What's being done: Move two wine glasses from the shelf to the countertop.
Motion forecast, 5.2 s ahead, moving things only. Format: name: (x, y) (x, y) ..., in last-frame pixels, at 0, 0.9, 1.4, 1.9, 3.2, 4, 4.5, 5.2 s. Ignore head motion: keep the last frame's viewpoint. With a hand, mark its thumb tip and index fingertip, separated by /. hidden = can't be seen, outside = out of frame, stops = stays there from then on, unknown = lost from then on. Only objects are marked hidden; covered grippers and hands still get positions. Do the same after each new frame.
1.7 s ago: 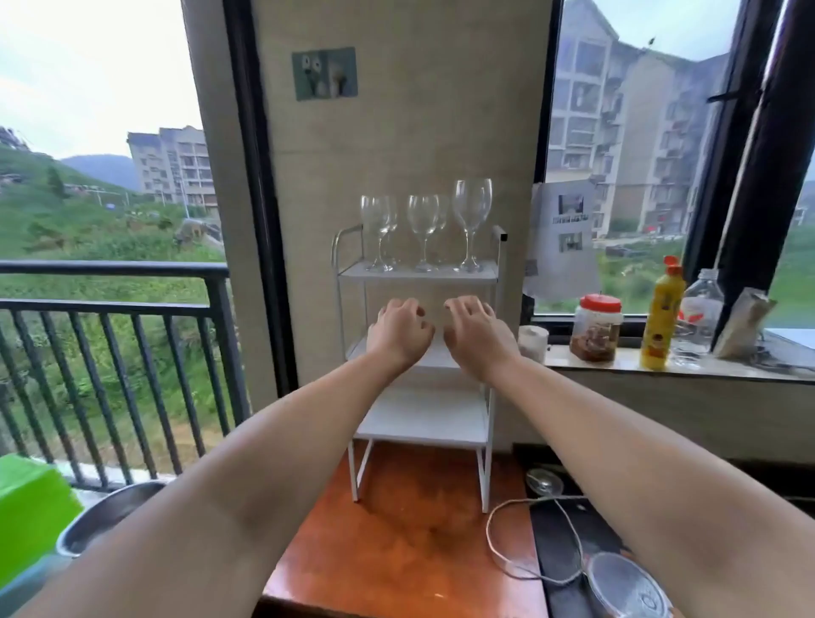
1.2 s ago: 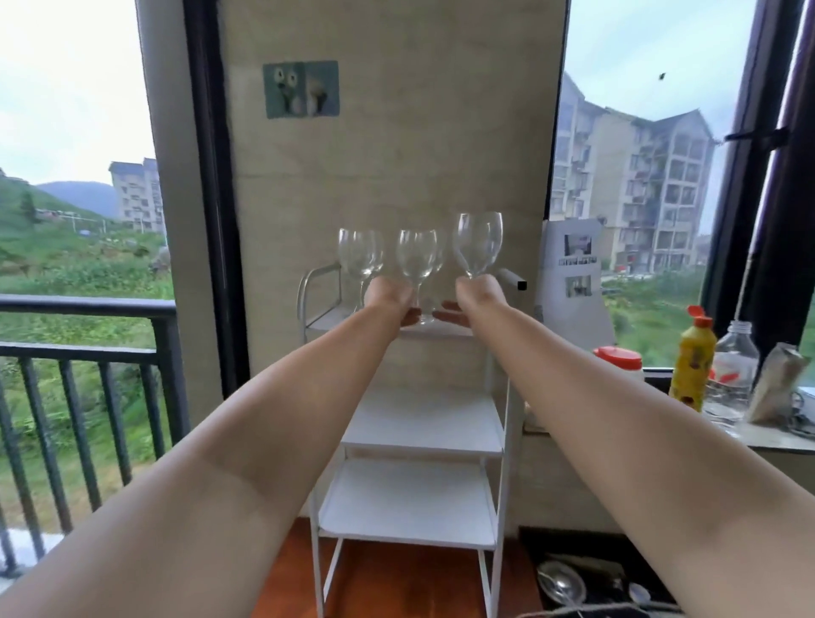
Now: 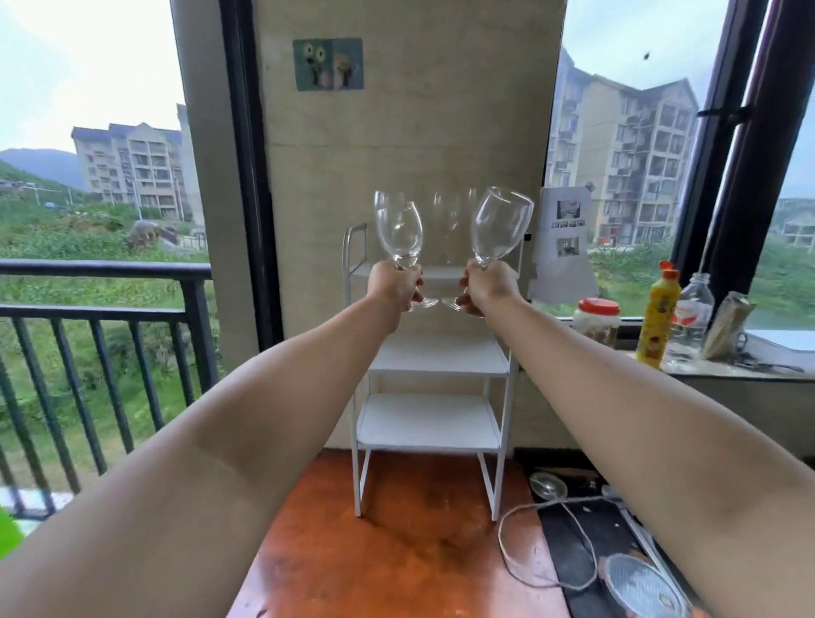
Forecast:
small clear wine glass: (404, 243) outside hidden hidden hidden hidden hidden hidden
large clear wine glass: (494, 241) outside hidden hidden hidden hidden hidden hidden
left hand: (414, 271)/(420, 284) outside unknown
right hand: (478, 263)/(462, 278) outside unknown

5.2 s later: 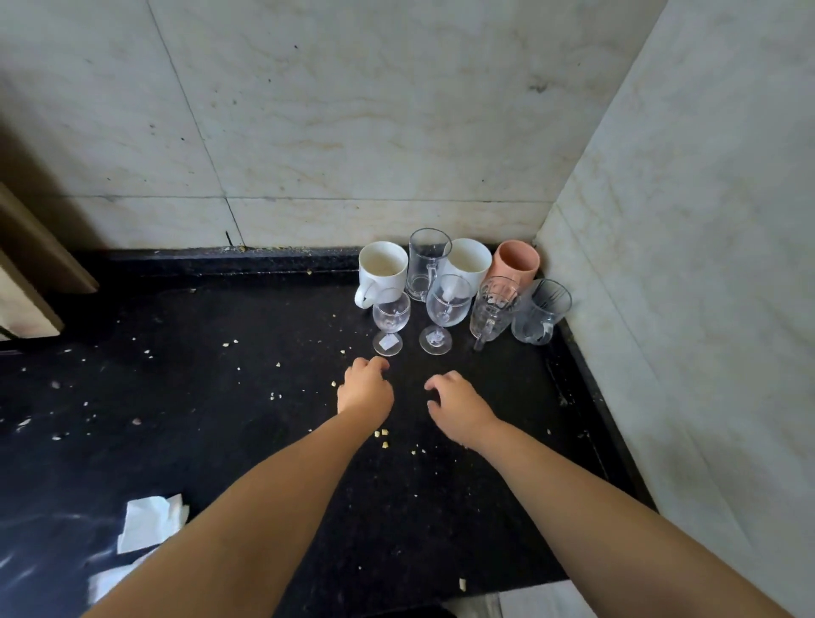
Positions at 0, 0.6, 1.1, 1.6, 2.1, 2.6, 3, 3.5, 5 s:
left hand: (381, 379)/(384, 362) (306, 588)/(294, 551) outside unknown
right hand: (428, 399)/(426, 385) (403, 516)/(384, 490) outside unknown

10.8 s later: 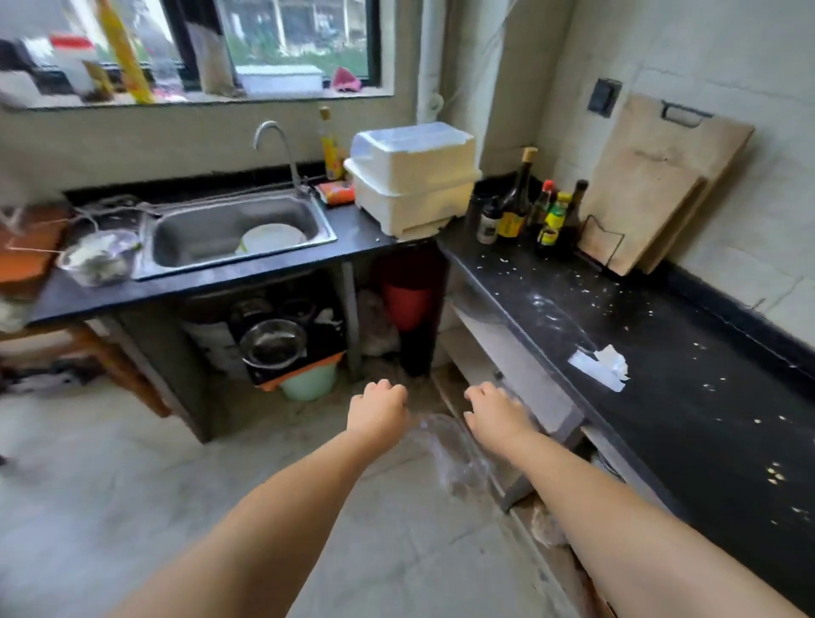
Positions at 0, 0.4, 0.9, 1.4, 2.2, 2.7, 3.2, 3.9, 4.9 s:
small clear wine glass: hidden hidden outside outside outside outside outside outside (88, 351)
small clear wine glass: hidden hidden outside outside outside outside outside outside (127, 414)
left hand: (401, 405)/(398, 398) (73, 428)/(81, 427) outside outside outside outside outside outside (104, 382)/(79, 383)
right hand: (465, 408)/(468, 392) (149, 415)/(161, 394) outside outside outside outside outside outside (150, 425)/(113, 432)

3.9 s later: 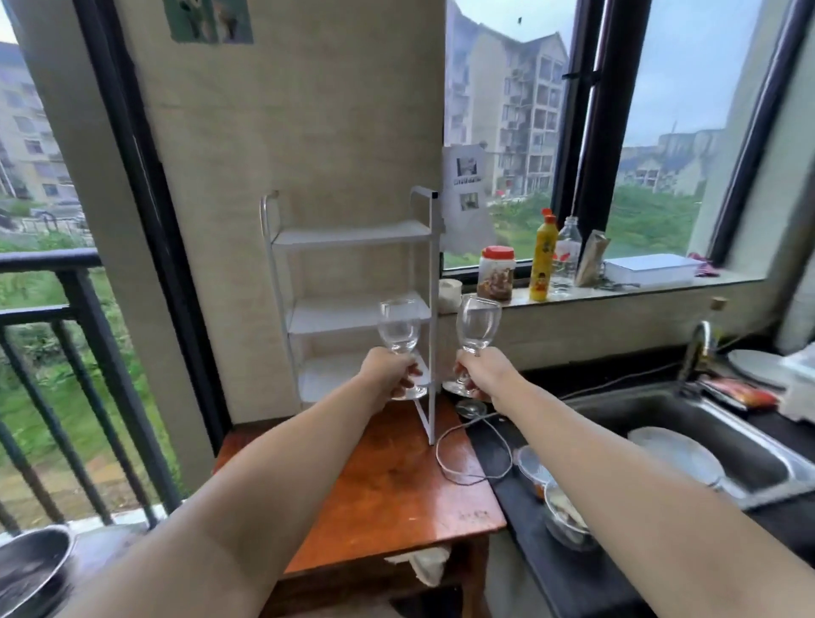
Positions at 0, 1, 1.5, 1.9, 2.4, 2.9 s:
small clear wine glass: (401, 340) outside hidden hidden hidden hidden
left hand: (413, 363)/(416, 370) outside unknown

